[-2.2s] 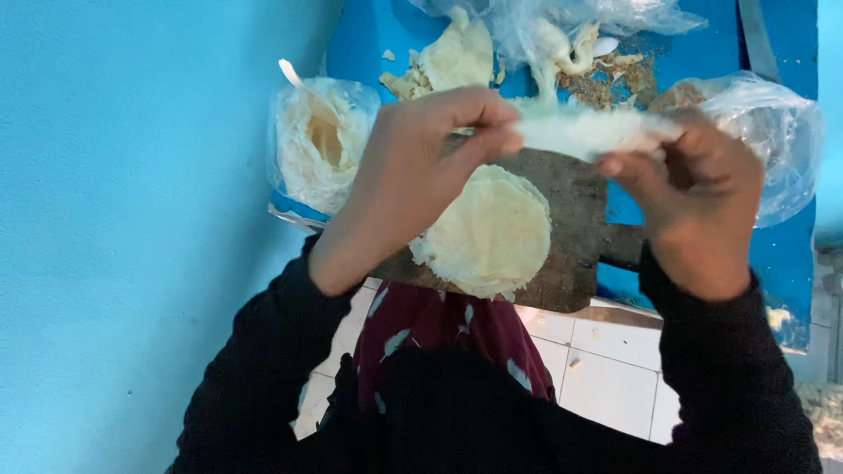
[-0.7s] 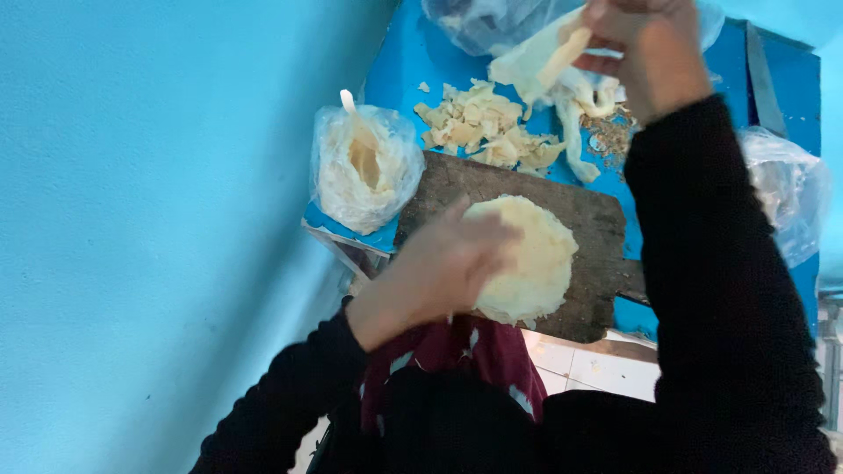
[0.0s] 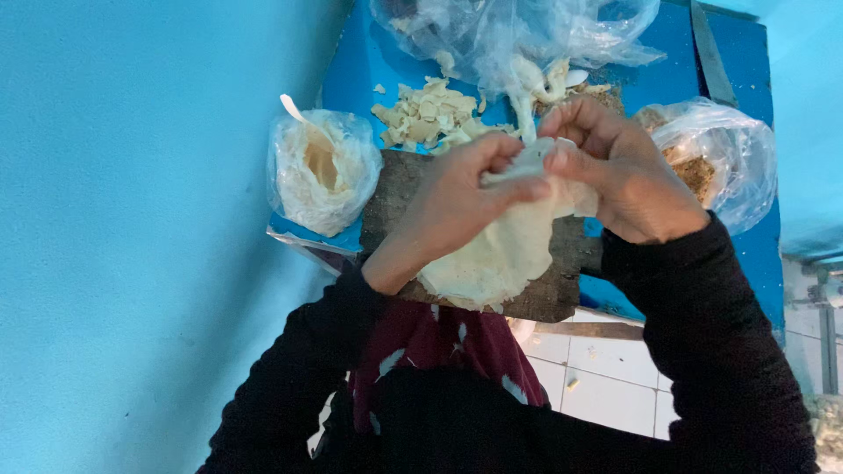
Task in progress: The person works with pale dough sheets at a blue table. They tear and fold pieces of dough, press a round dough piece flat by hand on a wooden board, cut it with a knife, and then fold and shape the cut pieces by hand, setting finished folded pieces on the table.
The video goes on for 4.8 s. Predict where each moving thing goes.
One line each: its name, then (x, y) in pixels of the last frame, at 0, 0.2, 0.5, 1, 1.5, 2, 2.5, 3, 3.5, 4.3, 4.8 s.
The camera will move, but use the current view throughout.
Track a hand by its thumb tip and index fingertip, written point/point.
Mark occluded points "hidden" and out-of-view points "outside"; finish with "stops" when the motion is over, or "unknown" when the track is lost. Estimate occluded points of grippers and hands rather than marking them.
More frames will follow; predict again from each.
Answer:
large kitchen knife: (711, 61) (711, 61) (711, 61) (711, 61) (711, 61) (717, 73) (628, 163) (513, 280) (487, 293) (490, 279) (485, 280)
thin round dough sheet: (543, 187) (521, 191) (520, 126) (476, 237) hidden hidden hidden hidden hidden hidden hidden
left hand: (538, 188)/(528, 160) (513, 175)/(504, 169) (460, 156)/(466, 146) (440, 274)/(440, 267) (508, 293)/(505, 218) (510, 324)/(498, 221) (492, 339)/(493, 246) (493, 332)/(472, 230) (501, 330)/(480, 231) (492, 318)/(475, 232) (487, 322)/(478, 231)
right hand: (552, 159)/(548, 134) (543, 192)/(542, 157) (574, 159)/(572, 149) (525, 289)/(511, 271) (604, 273)/(586, 250) (703, 116)/(734, 90) unknown

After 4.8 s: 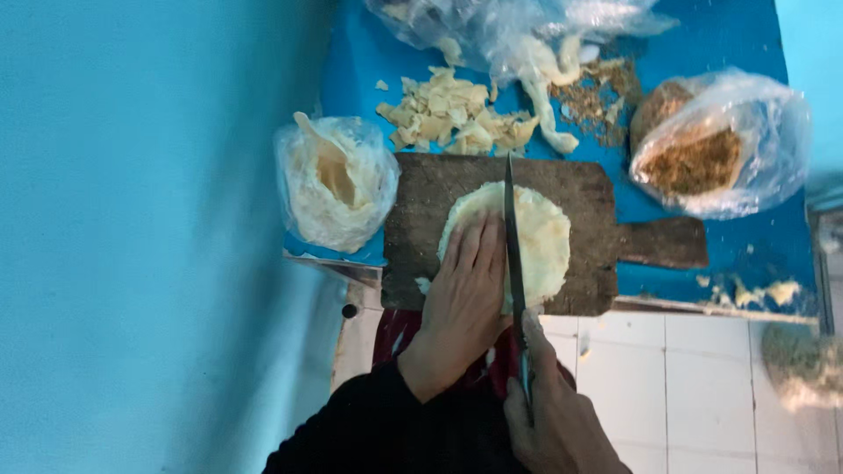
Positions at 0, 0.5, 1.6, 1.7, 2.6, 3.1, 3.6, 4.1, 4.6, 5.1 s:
large kitchen knife: (515, 274) (522, 281) (515, 269) (516, 270) (510, 245) (511, 246) (522, 303) (556, 218) (547, 212) (509, 272)
stack of pale dough sheets: (504, 245) (504, 245) (504, 245) (504, 245) (504, 245) (504, 245) (504, 245) (493, 228) (438, 215) (448, 210)
left hand: (514, 312)/(499, 222) (509, 291)/(503, 222) (494, 285)/(497, 217) (495, 286)/(497, 216) (485, 272)/(487, 204) (484, 271)/(487, 203) (487, 270)/(488, 200) (476, 212)/(443, 183) (410, 193)/(389, 172) (429, 185)/(407, 131)
right hand: (515, 388)/(538, 304) (523, 390)/(549, 303) (516, 359)/(534, 281) (517, 365)/(534, 286) (514, 343)/(534, 272) (512, 354)/(534, 279) (529, 403)/(549, 318) (573, 288)/(580, 223) (558, 279)/(562, 216) (541, 360)/(541, 283)

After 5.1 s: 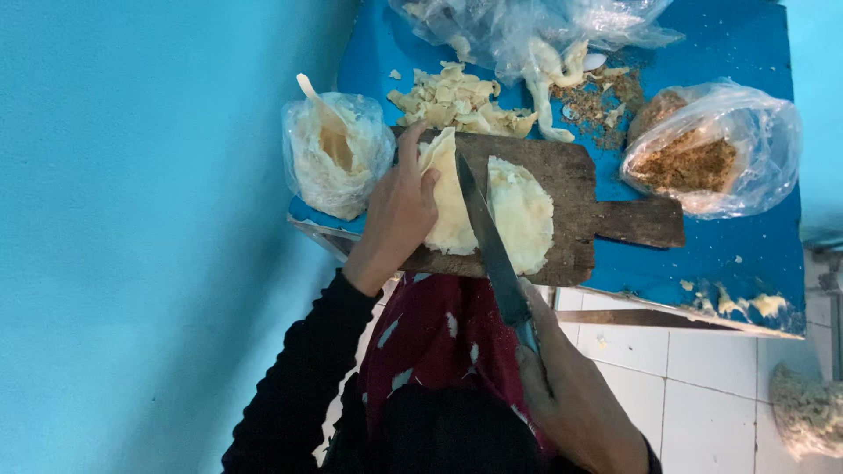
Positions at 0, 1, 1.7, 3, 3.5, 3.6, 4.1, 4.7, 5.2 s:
large kitchen knife: (495, 257) (504, 310) (429, 72) (444, 80) stops
stack of pale dough sheets: (445, 195) (437, 183) (440, 325) (419, 314) (419, 302) (442, 314) (502, 255) (544, 186) (519, 225)
half-round stack of dough sheets: (520, 215) (520, 215) (520, 215) (555, 220) (519, 226) (512, 233) (543, 207) (543, 207) hidden
left hand: (434, 177)/(417, 123) (424, 158)/(401, 114) (479, 265)/(471, 230) (470, 259)/(444, 196) (462, 265)/(455, 230) (484, 270)/(479, 236) (488, 213)/(479, 167) (494, 184)/(490, 177) (485, 227)/(474, 207)
right hand: (524, 354)/(532, 280) (522, 402)/(533, 326) (473, 100)/(467, 71) (572, 189)/(568, 146) (577, 215)/(572, 188) (550, 223)/(538, 200) (558, 262)/(512, 232) (574, 169)/(582, 140) (538, 194)/(547, 155)

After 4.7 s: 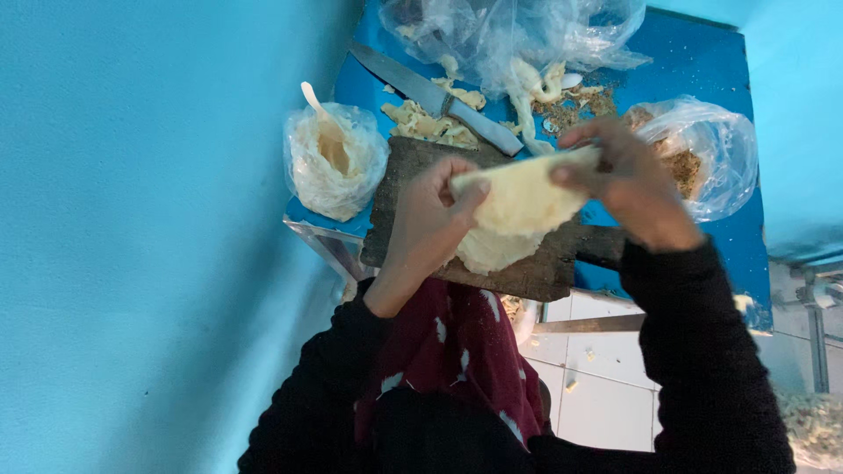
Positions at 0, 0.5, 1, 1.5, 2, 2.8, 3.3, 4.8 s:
large kitchen knife: (436, 99) (436, 99) (434, 96) (550, 222) (523, 263) (508, 250) (516, 264) (433, 68)
stack of pale dough sheets: (524, 192) (504, 231) (504, 231) (504, 231) (504, 231) (504, 231) (504, 231) (436, 219)
left hand: (480, 193)/(477, 186) (473, 234)/(462, 216) (488, 246)/(475, 215) (496, 255)/(477, 214) (500, 273)/(489, 222) (507, 290)/(485, 227) (510, 294)/(486, 232) (448, 220)/(429, 199)
right hand: (554, 180)/(561, 154) (522, 204)/(530, 168) (486, 131)/(490, 109) (582, 324)/(601, 270) (556, 370)/(564, 300) (543, 369)/(548, 294) (544, 376)/(548, 297) (522, 193)/(506, 157)

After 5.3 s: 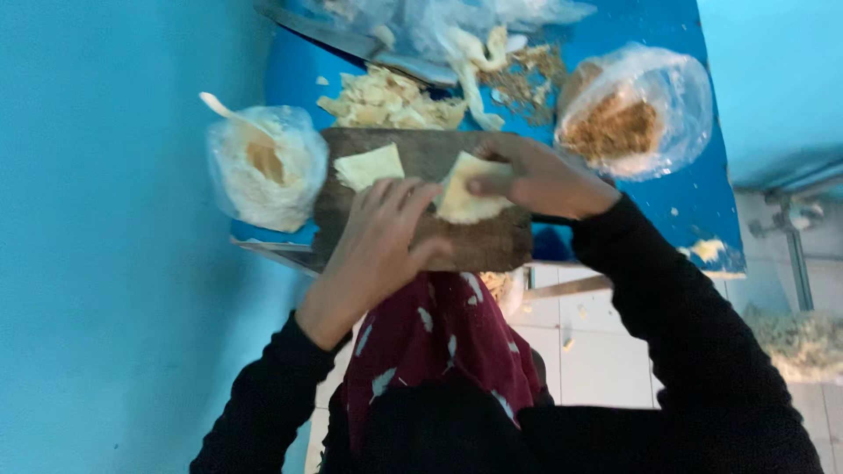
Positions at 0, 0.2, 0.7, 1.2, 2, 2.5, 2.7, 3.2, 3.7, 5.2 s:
wooden cutting board: (435, 200) (435, 200) (435, 200) (435, 200) (560, 27) outside outside outside stops
stack of pale dough sheets: (370, 167) (370, 167) (381, 167) (430, 205) (316, 175) (404, 235) (397, 258) (464, 227) (495, 256) (406, 188)
left hand: (438, 241)/(428, 181) (423, 210)/(394, 158) (395, 175)/(375, 144) (399, 185)/(420, 176) (287, 170)/(307, 146) (380, 220)/(390, 207) (377, 236)/(389, 225) (447, 211)/(450, 199) (476, 231)/(492, 217) (368, 192)/(371, 172)
right hand: (472, 192)/(475, 173) (482, 188)/(484, 175) (474, 190)/(471, 178) (509, 191)/(500, 154) (699, 110)/(720, 16) unknown

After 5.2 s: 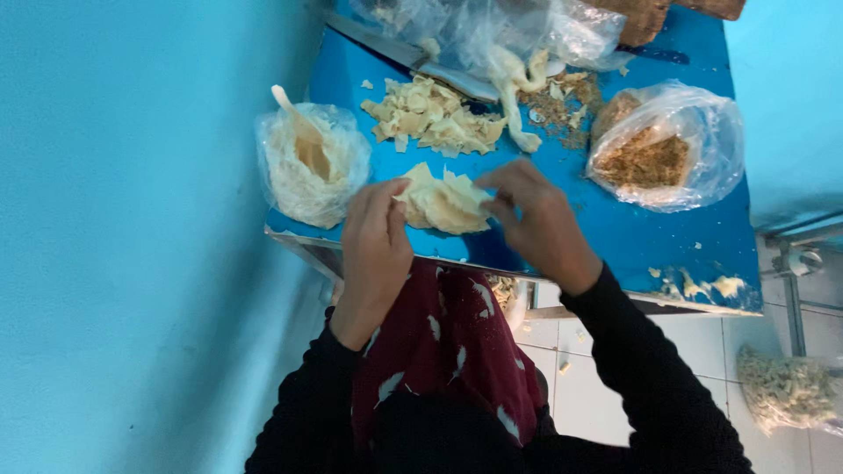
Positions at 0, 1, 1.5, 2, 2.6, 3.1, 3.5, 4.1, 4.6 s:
single quarter dough wrapper: hidden (479, 182) (538, 252) (547, 259) stops
left hand: (404, 201)/(409, 182) (440, 230)/(460, 203) (499, 274)/(511, 250) (506, 295)/(523, 275) (507, 284)/(529, 264) (507, 286)/(532, 265) (512, 269)/(518, 251) (516, 254)/(506, 248) (515, 253)/(505, 245)
right hand: (482, 204)/(478, 174) (501, 180)/(497, 183) (568, 288)/(549, 264) (750, 355)/(715, 305) (589, 261)/(549, 233) (678, 186)/(672, 169) (638, 177)/(653, 148) (552, 250)/(567, 225) (584, 272)/(597, 238)

